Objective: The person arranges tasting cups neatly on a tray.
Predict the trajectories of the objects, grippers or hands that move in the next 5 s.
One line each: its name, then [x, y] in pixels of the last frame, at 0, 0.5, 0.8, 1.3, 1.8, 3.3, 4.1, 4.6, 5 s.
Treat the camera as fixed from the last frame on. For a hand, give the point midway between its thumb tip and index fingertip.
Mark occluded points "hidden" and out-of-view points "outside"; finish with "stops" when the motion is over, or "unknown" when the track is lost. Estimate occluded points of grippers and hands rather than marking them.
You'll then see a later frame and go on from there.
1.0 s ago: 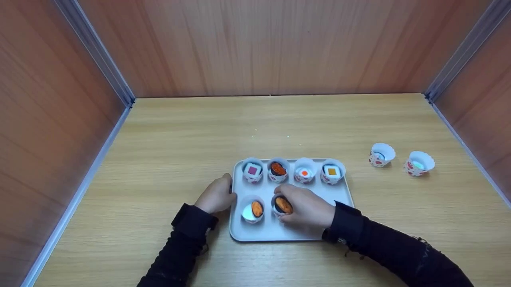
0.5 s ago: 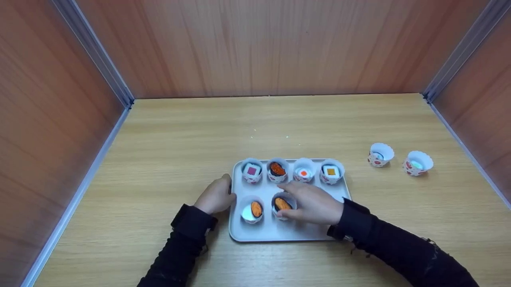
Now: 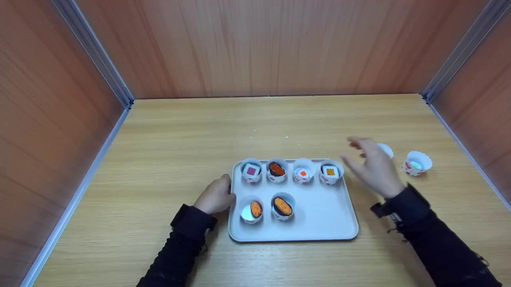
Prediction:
paper cup with green-centered sushi: [417, 163] [417, 163] [417, 163] [417, 163] [415, 163] [331, 190] [313, 208] stops
right hand: [342, 148] [396, 141] [404, 144] [400, 157] [409, 160] [319, 190] [302, 209] [318, 176] [351, 145]

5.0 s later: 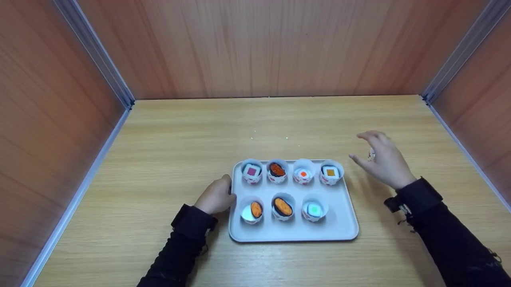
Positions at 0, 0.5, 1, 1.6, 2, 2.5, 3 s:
paper cup with white sushi roll: [380, 156] [380, 156] [378, 155] [372, 157] [358, 175] [341, 206] [338, 210]
right hand: [351, 146] [363, 146] [367, 152] [362, 155] [345, 174] [328, 207] [326, 212]

